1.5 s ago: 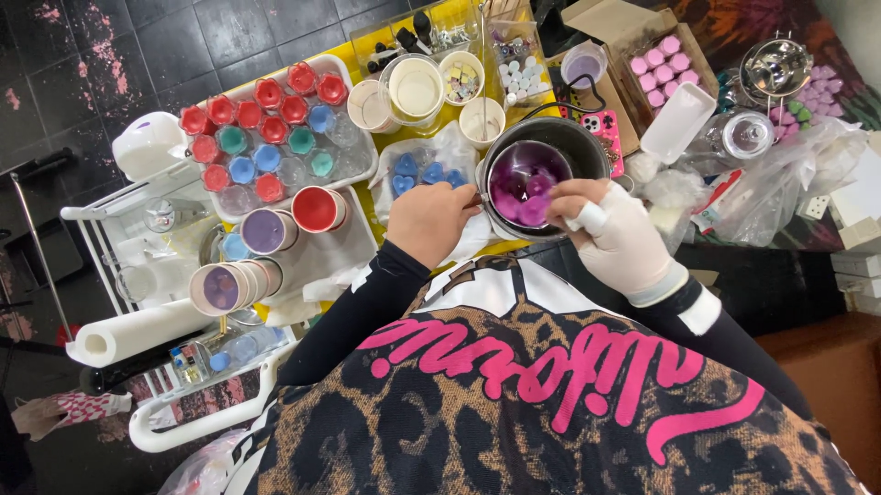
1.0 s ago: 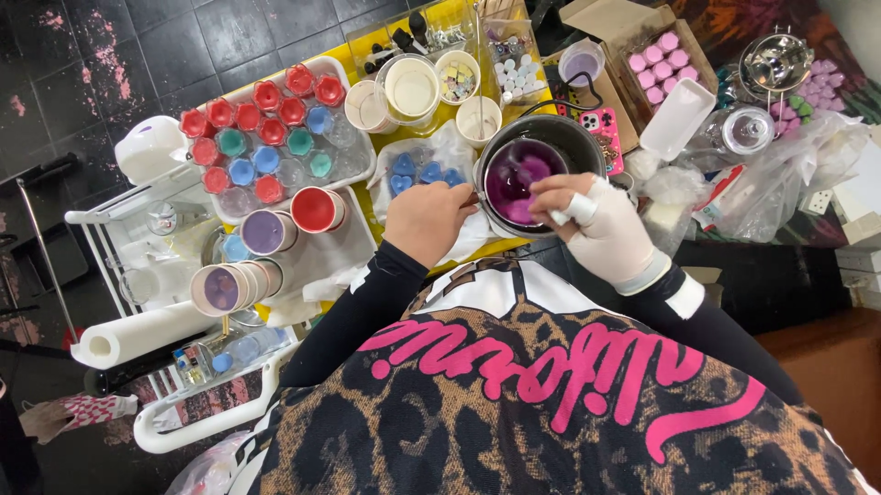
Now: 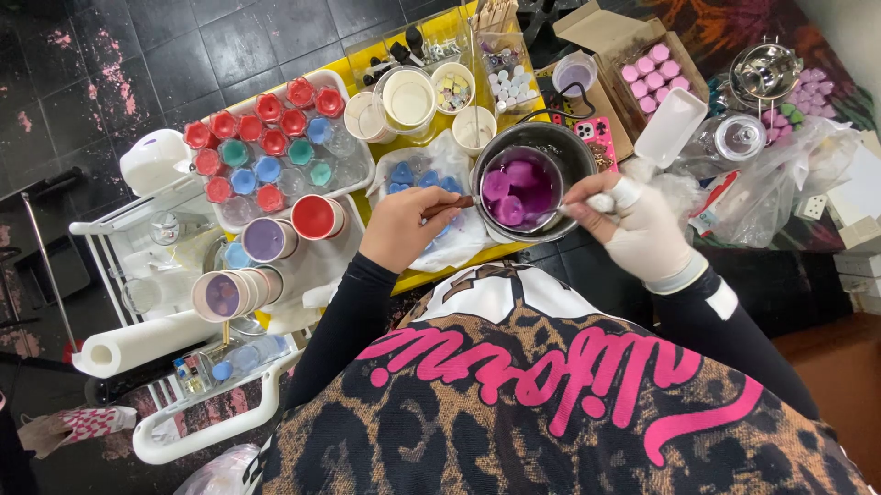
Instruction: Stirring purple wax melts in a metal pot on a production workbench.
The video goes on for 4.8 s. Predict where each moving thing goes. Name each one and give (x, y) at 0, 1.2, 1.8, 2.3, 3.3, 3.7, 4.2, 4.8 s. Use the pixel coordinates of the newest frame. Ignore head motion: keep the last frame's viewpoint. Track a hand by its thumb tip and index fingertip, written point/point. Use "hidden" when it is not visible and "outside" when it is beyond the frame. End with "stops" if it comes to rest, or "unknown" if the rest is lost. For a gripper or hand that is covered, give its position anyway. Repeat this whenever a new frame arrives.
white-handled metal stirring spatula: (575, 206) (566, 199) (561, 201) (558, 193) (536, 199) (530, 222) (535, 225) (543, 221)
right hand: (571, 211)/(572, 201) (559, 196)/(567, 189) (556, 204)/(563, 199) (556, 202)/(562, 197) (537, 216)/(537, 210) (532, 240)/(534, 231) (534, 239)/(536, 228) (542, 234)/(545, 225)

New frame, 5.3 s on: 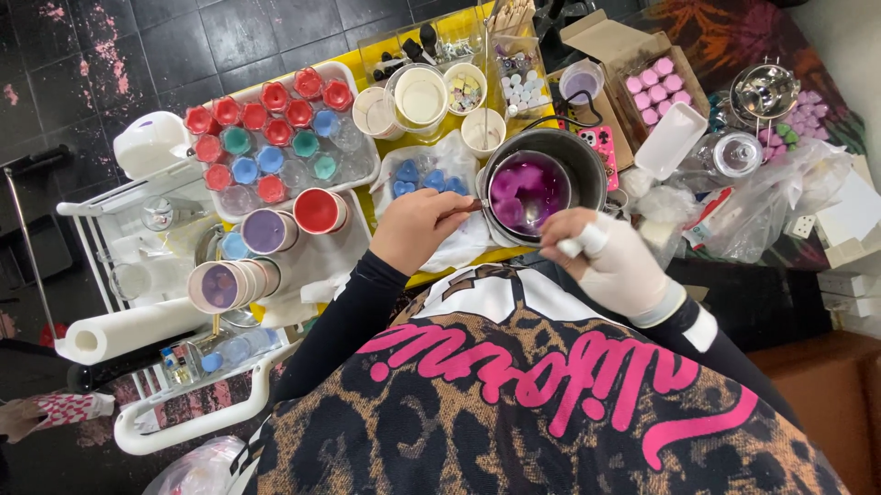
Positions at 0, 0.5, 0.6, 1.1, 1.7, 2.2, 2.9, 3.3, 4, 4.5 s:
white-handled metal stirring spatula: (551, 237) (565, 224) (543, 230) (555, 231) (545, 229) (567, 226) (550, 224) (578, 214) (551, 228) (571, 222)
right hand: (546, 254)/(551, 243) (560, 229)/(566, 222) (542, 246)/(547, 237) (549, 244)/(556, 234) (538, 243)/(545, 233) (560, 236)/(568, 224) (547, 237)/(554, 228) (571, 218)/(581, 211) (545, 242)/(552, 230) (564, 228)/(569, 219)

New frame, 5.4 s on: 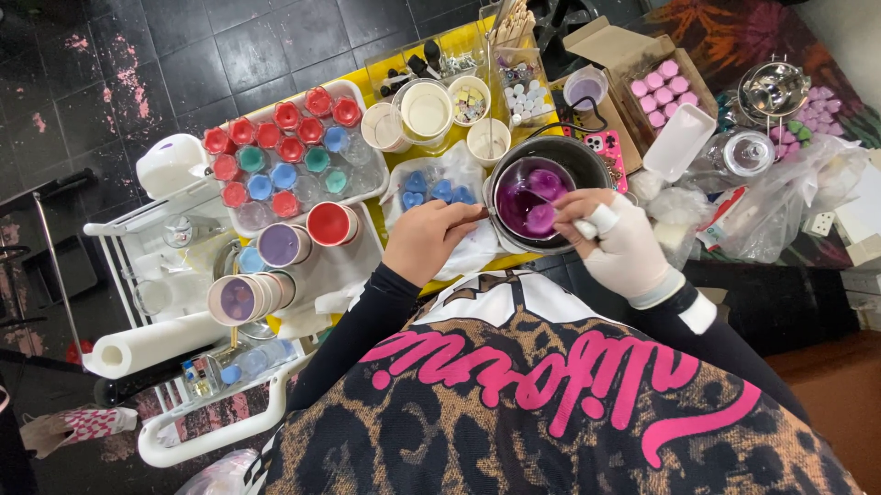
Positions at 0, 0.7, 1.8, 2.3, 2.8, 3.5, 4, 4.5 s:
white-handled metal stirring spatula: (562, 213) (584, 199) (541, 236) (584, 208) (584, 214) (582, 212) (601, 207) (591, 190)
right hand: (558, 226)/(568, 219) (579, 207)/(590, 204) (537, 252)/(546, 236) (578, 207)/(588, 201) (578, 219)/(592, 213) (575, 214)/(586, 208) (610, 205)/(625, 201) (607, 180)/(614, 173)

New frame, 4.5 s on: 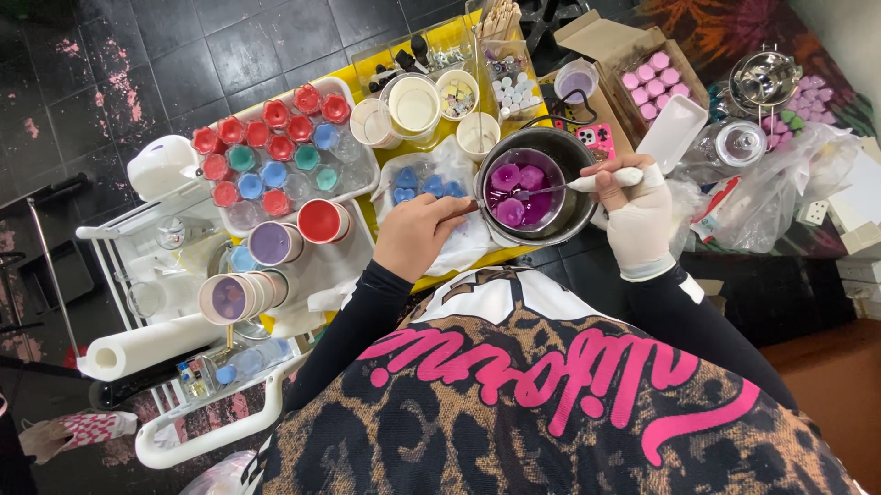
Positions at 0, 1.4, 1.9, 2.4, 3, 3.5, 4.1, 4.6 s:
white-handled metal stirring spatula: (584, 184) (574, 210) (555, 224) (558, 224) (575, 211) (560, 201) (550, 201) (555, 237)
right hand: (600, 174)/(606, 167) (570, 217)/(581, 203) (551, 232)/(560, 224) (550, 241)/(564, 237) (567, 220)/(582, 216) (555, 213)/(570, 203) (538, 211)/(549, 202) (550, 244)/(564, 239)

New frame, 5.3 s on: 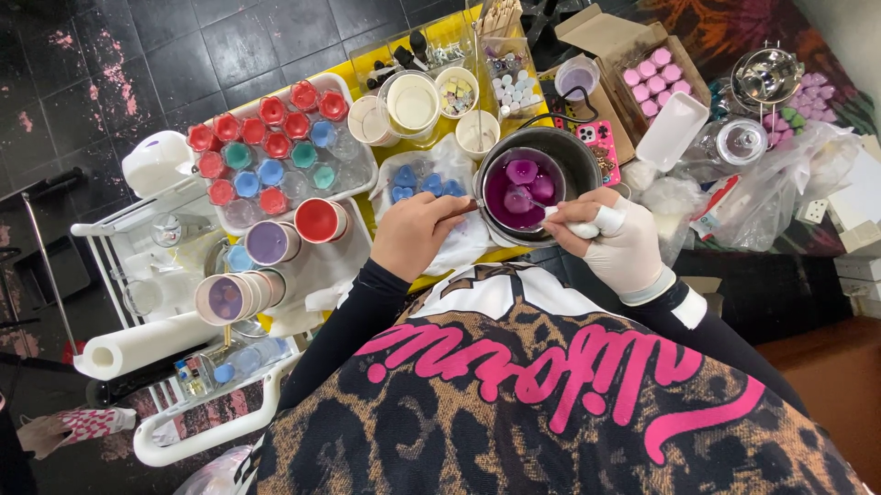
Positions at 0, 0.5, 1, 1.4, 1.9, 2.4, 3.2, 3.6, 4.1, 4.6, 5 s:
right hand: (550, 228)/(557, 217) (542, 230)/(552, 224) (534, 224)/(543, 218) (544, 224)/(550, 219) (555, 219)/(566, 217) (550, 215)/(558, 210) (555, 221)/(565, 221) (547, 219)/(554, 216) (542, 230)/(549, 224) (542, 244)/(550, 237) (544, 253)/(553, 246)

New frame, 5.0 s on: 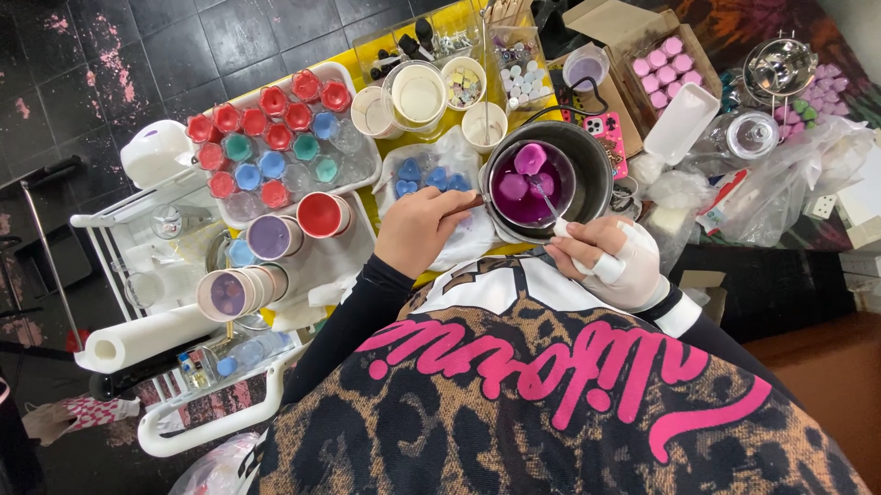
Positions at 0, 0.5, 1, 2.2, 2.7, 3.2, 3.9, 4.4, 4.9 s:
white-handled metal stirring spatula: (560, 226) (570, 224) (577, 193) (594, 198) (581, 191) (604, 190) (577, 219) (541, 196) (539, 210)
right hand: (549, 249)/(558, 243) (564, 243)/(576, 238) (579, 203)/(591, 180) (601, 215)/(605, 205) (594, 196)/(606, 182) (613, 199)/(627, 196) (578, 231)/(577, 214) (560, 209)/(533, 199) (537, 229)/(539, 217)

